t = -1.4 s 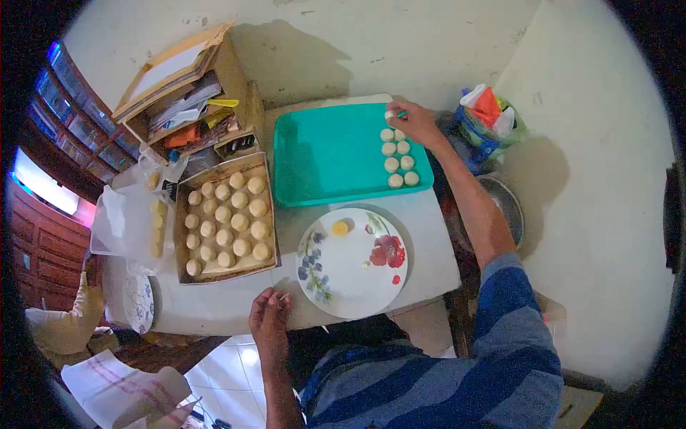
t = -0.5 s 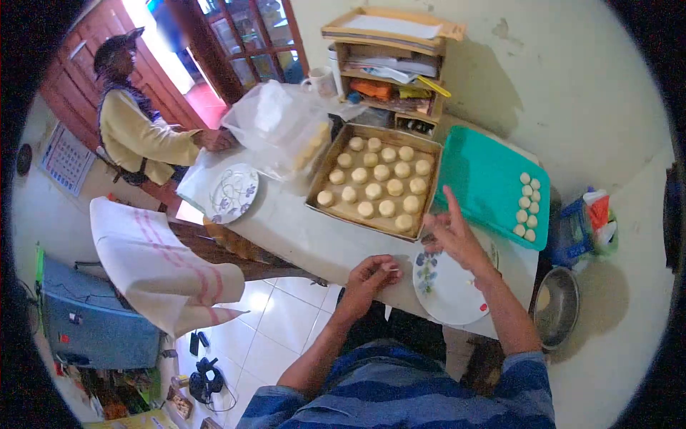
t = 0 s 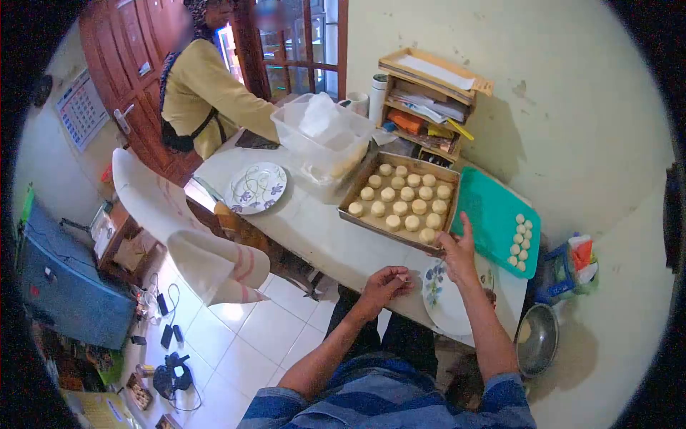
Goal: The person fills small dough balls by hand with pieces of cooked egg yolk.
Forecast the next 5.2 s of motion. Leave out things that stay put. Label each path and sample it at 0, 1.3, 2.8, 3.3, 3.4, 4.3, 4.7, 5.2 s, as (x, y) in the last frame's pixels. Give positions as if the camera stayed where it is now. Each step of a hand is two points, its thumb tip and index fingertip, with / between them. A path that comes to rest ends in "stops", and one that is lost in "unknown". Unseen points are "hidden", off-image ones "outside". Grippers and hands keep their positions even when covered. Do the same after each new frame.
metal baking tray of round pastries: (402, 201) (338, 106) (286, 73) stops
left hand: (402, 276)/(406, 272) (402, 274)/(407, 270) (402, 276)/(405, 270) (401, 274)/(404, 269) (400, 275)/(404, 269) (402, 277)/(406, 272) (405, 278)/(407, 272) (493, 331)/(496, 320)
right hand: (438, 234)/(461, 214) (392, 125)/(400, 111) (512, 270)/(519, 245) (488, 308)/(489, 299) (492, 306)/(493, 297) (504, 307)/(510, 300) (505, 308)/(511, 301) (514, 313)/(518, 305)

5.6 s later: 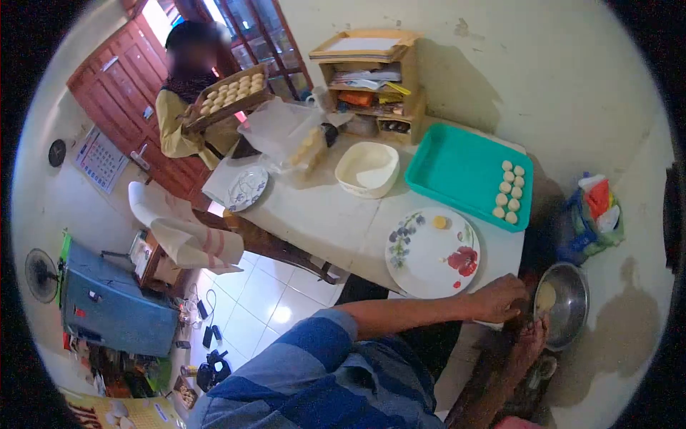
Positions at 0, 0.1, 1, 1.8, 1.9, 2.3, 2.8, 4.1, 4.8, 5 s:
left hand: (514, 313)/(524, 299) (524, 318)/(539, 299) (526, 317)/(531, 303) (519, 314)/(522, 304) (523, 315)/(528, 302) (523, 314)/(527, 302) (521, 314)/(525, 302) (521, 316)/(523, 306) (542, 315)/(540, 316) (538, 313)/(537, 313)
right hand: (540, 327)/(543, 316) (532, 346)/(541, 338) (537, 346)/(545, 336) (589, 316)/(581, 312) (585, 319)/(582, 315) (540, 326)/(551, 322) (542, 328)/(556, 325) (535, 300)/(543, 308) (537, 301)/(543, 306) (542, 298)/(546, 305)

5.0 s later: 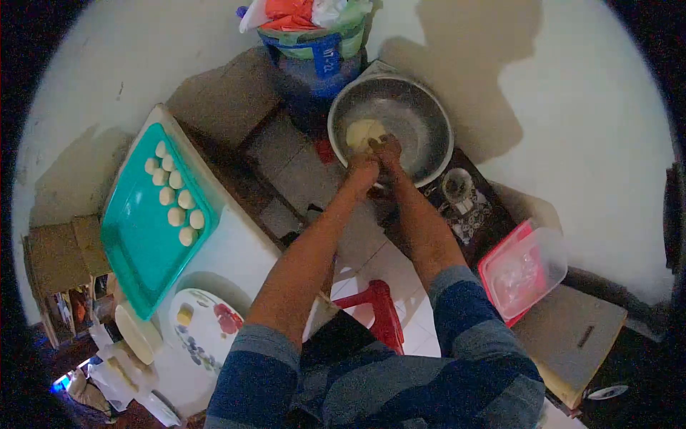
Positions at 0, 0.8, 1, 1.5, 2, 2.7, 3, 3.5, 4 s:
small torn piece of dough: hidden (381, 152) (383, 160) (415, 188) (413, 237) (393, 233) (312, 318) (257, 380) (212, 354)
left hand: (376, 170)/(376, 170) (381, 155)/(379, 154) (377, 145)/(384, 152) (405, 170)/(400, 155) (375, 139)/(374, 125) (384, 191)/(386, 167) (293, 366)/(304, 327) (256, 400)/(255, 387) (218, 378)/(202, 365)
right hand: (366, 141)/(379, 136) (373, 149)/(378, 143) (378, 159)/(382, 151) (412, 187)/(416, 180) (415, 238)/(415, 230) (398, 252)/(399, 234) (312, 351)/(303, 339) (262, 403)/(252, 398) (220, 385)/(210, 384)

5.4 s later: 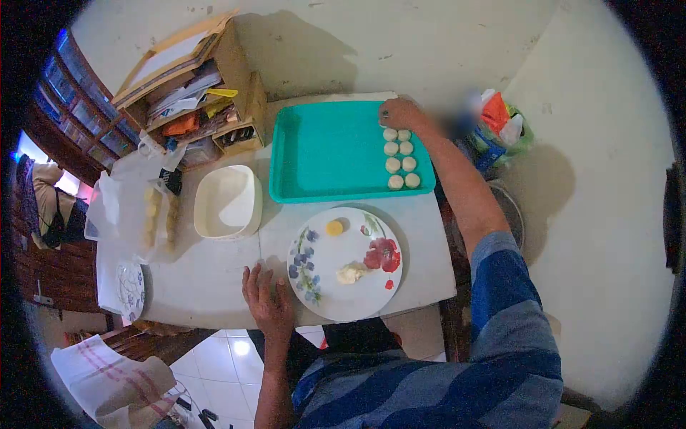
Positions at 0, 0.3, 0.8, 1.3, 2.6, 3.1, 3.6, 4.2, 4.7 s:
right hand: (379, 124)/(380, 116) (381, 123)/(379, 112) (427, 145)/(426, 137) (451, 209)/(449, 221) (452, 209)/(448, 221) (452, 209)/(448, 220) (452, 210)/(447, 221) (451, 211)/(444, 213) (451, 210)/(444, 214)

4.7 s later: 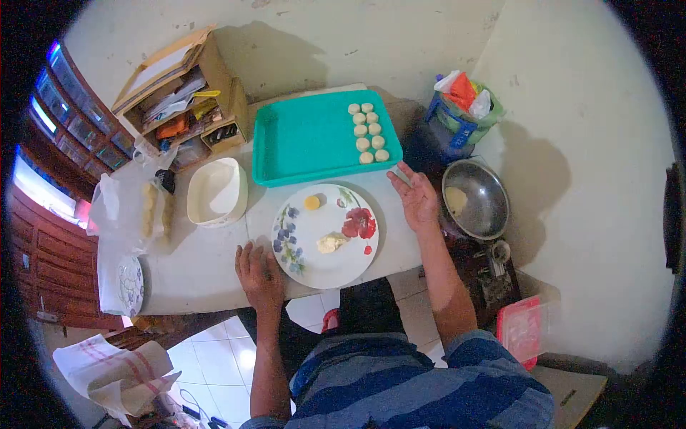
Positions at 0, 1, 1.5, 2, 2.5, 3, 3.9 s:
right hand: (419, 175)/(413, 179) (417, 178)/(410, 163) (416, 178)/(409, 163) (442, 170)/(410, 161) (445, 170)/(410, 161) (418, 176)/(411, 161) (412, 182)/(411, 178)

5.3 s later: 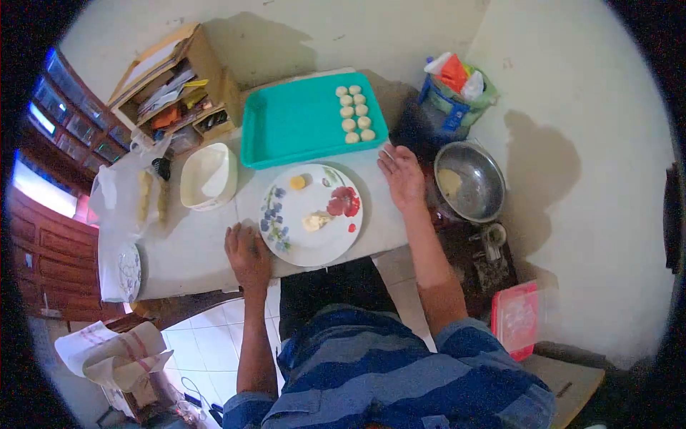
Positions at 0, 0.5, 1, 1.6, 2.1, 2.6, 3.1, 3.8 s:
small torn piece of dough: (315, 221) (315, 221) (315, 221) (315, 221) (315, 221) (315, 221) (315, 221) (298, 216)
left hand: (257, 238)/(250, 231) (257, 241)/(249, 232) (256, 243)/(249, 233) (258, 240)/(252, 232) (257, 240)/(251, 229) (257, 241)/(252, 230) (254, 241)/(248, 230) (280, 229)/(278, 220)
right hand: (400, 158)/(400, 150) (384, 165)/(390, 151) (387, 163)/(391, 152) (387, 161)/(391, 152) (378, 166)/(380, 157) (348, 195)/(347, 182) (323, 227)/(318, 207) (304, 213)/(302, 205)

